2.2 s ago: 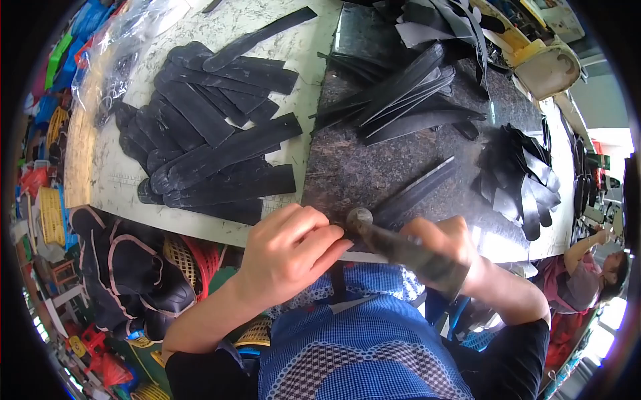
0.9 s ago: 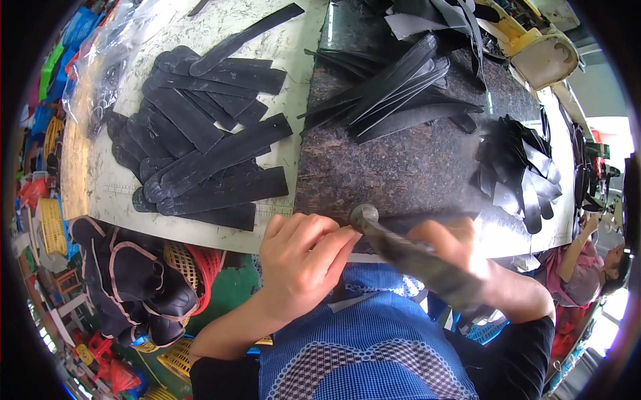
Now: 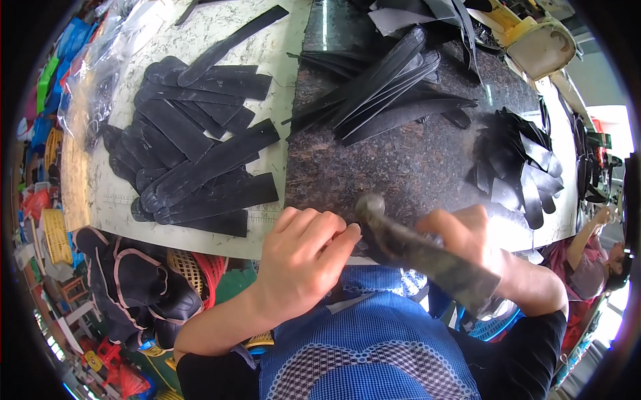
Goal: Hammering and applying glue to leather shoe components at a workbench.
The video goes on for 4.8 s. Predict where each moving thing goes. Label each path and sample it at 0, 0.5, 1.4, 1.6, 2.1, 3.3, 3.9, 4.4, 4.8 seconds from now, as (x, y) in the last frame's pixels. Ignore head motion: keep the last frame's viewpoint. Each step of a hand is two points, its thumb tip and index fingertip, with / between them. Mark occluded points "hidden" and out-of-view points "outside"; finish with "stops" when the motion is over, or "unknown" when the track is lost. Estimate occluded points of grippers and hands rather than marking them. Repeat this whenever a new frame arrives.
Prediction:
metal hammer with wooden handle: (429, 250) (432, 248) (421, 250) (421, 252) (440, 247) (448, 229) (485, 167) (464, 175) (441, 233)
black leather strip: (379, 252) (376, 248) (379, 255) (375, 254) (371, 251) (373, 215) (388, 193) (387, 196) (383, 206)
left hand: (348, 243)/(351, 232) (346, 238)/(356, 228) (355, 240)/(356, 232) (360, 233)/(357, 222) (363, 234)/(367, 226) (376, 230)/(389, 215) (385, 196)/(397, 188) (377, 211)/(390, 193) (364, 227)/(375, 215)
right hand: (414, 250)/(428, 240) (420, 250)/(431, 236) (417, 251)/(427, 238) (423, 254)/(431, 236) (425, 246)/(442, 235) (438, 238)/(450, 222) (455, 193)/(459, 172) (444, 194)/(444, 175) (434, 227)/(439, 218)

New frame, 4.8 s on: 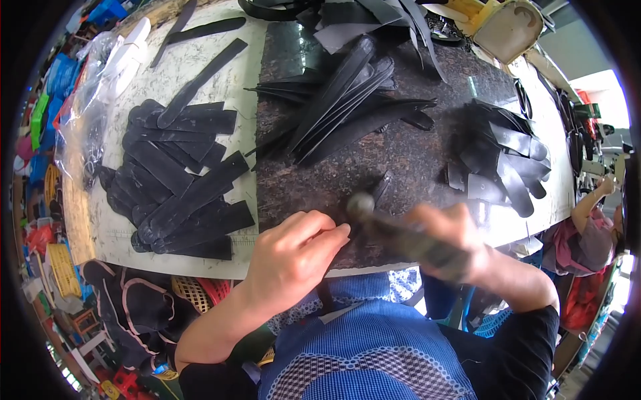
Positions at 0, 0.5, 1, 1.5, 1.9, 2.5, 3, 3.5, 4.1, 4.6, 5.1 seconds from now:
metal hammer with wooden handle: (413, 238) (436, 179) (414, 201) (407, 189) (384, 249) (410, 191) (475, 159) (474, 161) (482, 164) (433, 244) (426, 244)
black leather strip: (359, 218) (357, 207) (358, 211) (362, 201) (360, 197) (357, 193) (359, 74) (364, 116) stops
black leather strip: (199, 80) (199, 80) (199, 80) (199, 80) (199, 80) (199, 80) (199, 80) (209, 79) (297, 29) (390, 219) (394, 219)
left hand: (337, 242)/(343, 230) (333, 245)/(344, 214) (321, 256)/(323, 240) (324, 257)/(328, 238) (321, 258)/(315, 254) (328, 257)/(316, 261) (352, 129)/(360, 115) (187, 87)/(177, 78) (223, 75)/(226, 60) (341, 233)/(351, 222) (333, 243)/(350, 229)
right hand: (405, 234)/(408, 224) (413, 205)/(415, 199) (389, 226)/(397, 217) (385, 223)/(385, 201) (379, 255)/(381, 238) (390, 219)/(390, 201) (483, 173)/(470, 196) (479, 175)/(462, 184) (480, 174)/(467, 181) (423, 254)/(428, 247) (418, 250)/(422, 247)

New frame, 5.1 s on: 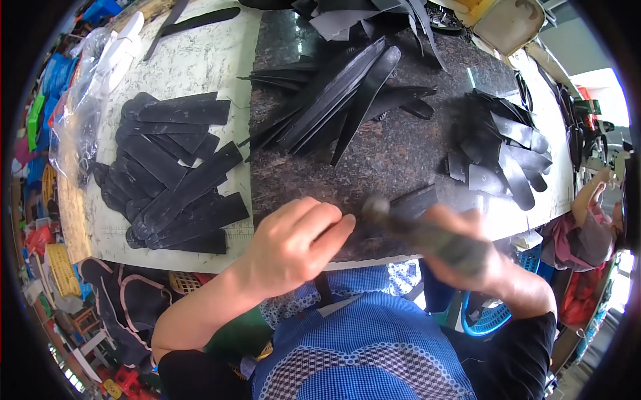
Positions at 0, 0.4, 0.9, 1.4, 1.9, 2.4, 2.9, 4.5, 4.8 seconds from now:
metal hammer with wooden handle: (429, 236) (423, 226) (410, 227) (395, 241) (392, 255) (379, 270) (395, 249) (400, 246) (400, 256)
black leather strip: (396, 210) (389, 209) (374, 213) (369, 214) (374, 219) (378, 216) (353, 245) (350, 261) (349, 265)
left hand: (333, 234)/(350, 219) (326, 250)/(336, 230) (315, 257)/(314, 241) (309, 260)/(300, 252) (313, 262)/(308, 255) (312, 259)/(307, 254) (315, 255)/(313, 244) (327, 252)/(324, 242) (329, 254)/(328, 244)
right hand: (420, 242)/(425, 239) (408, 247)/(410, 226) (389, 245)/(394, 226) (375, 251)/(379, 232) (374, 262)/(378, 244) (377, 267)/(376, 255) (383, 262)/(390, 245) (392, 250)/(399, 237) (388, 256)/(399, 239)

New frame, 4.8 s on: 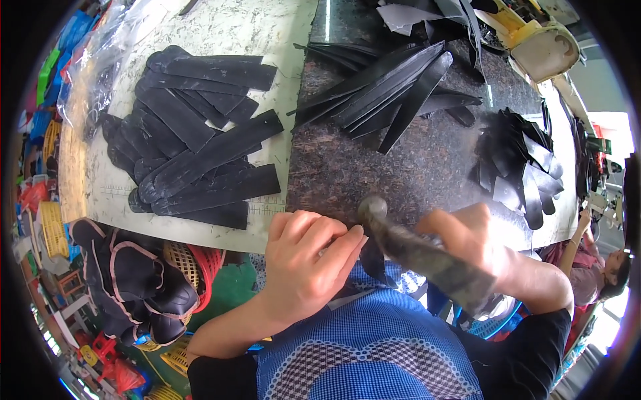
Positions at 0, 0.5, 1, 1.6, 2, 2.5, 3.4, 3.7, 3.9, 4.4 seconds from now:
metal hammer with wooden handle: (429, 252) (428, 254) (459, 223) (434, 241) (446, 236) (446, 225) (440, 239) (447, 220) (475, 174) (461, 197)
black leather strip: (373, 256) (373, 257) (371, 241) (366, 246) (377, 233) (379, 235) (379, 202) (379, 193) (400, 178) (393, 194)
left hand: (354, 243)/(357, 232) (354, 245)/(358, 236) (362, 216)/(366, 211) (356, 223)/(368, 205) (364, 231)/(375, 213) (363, 225)/(380, 212) (369, 216)/(379, 204) (371, 211)/(383, 201) (390, 184)/(402, 173) (368, 209)/(380, 191)
right hand: (416, 251)/(430, 236) (414, 251)/(425, 239) (438, 237)/(447, 222) (428, 238)/(444, 224) (428, 240)/(444, 225) (436, 232)/(443, 217) (434, 235)/(446, 219) (440, 225)/(450, 208) (466, 183)/(467, 171) (439, 212)/(447, 193)

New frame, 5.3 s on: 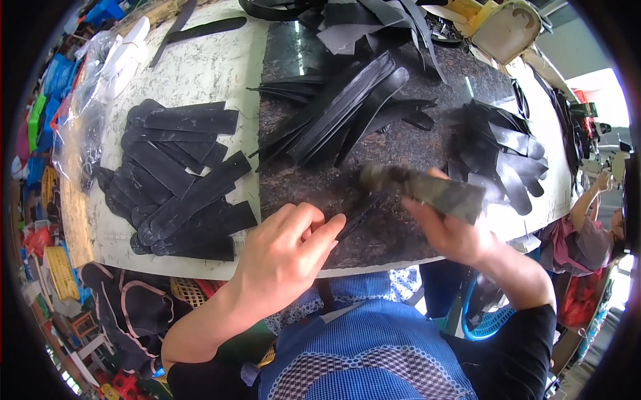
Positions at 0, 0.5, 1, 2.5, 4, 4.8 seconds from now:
metal hammer with wooden handle: (423, 190) (418, 208) (441, 211) (452, 220) stops
black leather strip: (356, 215) (360, 215) (372, 198) (411, 204) (384, 61) (279, 112)
yellowed plastic glue pot: (507, 32) (507, 32) (507, 32) (507, 32) (507, 32) (500, 58)
glue brush with white conical handle: hidden hidden hidden hidden (532, 2) (519, 65)
left hand: (329, 244)/(340, 221) (328, 243)/(338, 219) (343, 219)/(341, 213) (393, 245)/(384, 200) (380, 94)/(373, 81) (271, 151)/(271, 126)
right hand: (412, 219)/(412, 202) (411, 213)/(417, 205) (441, 230)/(453, 207) (427, 196)/(405, 233) (572, 31)/(541, 18) (513, 81)/(529, 54)

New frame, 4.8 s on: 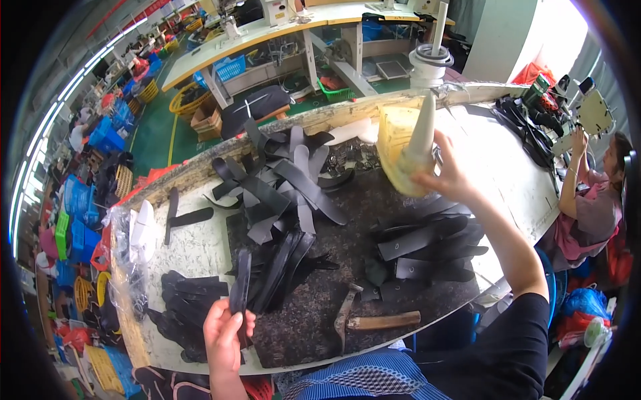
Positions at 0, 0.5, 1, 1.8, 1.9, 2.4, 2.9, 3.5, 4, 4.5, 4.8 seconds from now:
black leather strip: (240, 292) (287, 267) (304, 260) (320, 262) (319, 264) (321, 275) (322, 266) (319, 255) (322, 251) (306, 262) (292, 256)
yellowed plastic glue pot: (403, 150) (392, 140) (392, 140) (392, 140) (392, 140) (392, 140) (392, 140) (392, 140) (392, 140) (396, 141) (396, 136)
glue brush with white conical handle: (421, 145) (408, 133) (426, 114) (372, 221) (368, 227) (372, 228) (426, 174) (420, 129) (414, 138) (413, 142) (416, 134)
left hand: (240, 313)/(239, 299) (280, 295)/(281, 280) (295, 286)/(296, 271) (318, 267)/(322, 239) (316, 270)/(321, 242) (317, 286)/(323, 257) (307, 289)/(314, 260) (300, 281)/(307, 256) (307, 277)/(312, 249) (287, 290)/(293, 262) (276, 285)/(281, 258)
right hand: (416, 169)/(427, 124) (396, 115)/(400, 109) (434, 78)/(432, 85) (378, 169)/(376, 178) (369, 193)/(369, 194) (352, 222)/(368, 208) (440, 111)/(438, 127) (409, 103)/(410, 106) (406, 114)/(406, 126) (406, 121)/(409, 129) (405, 104)/(409, 113)

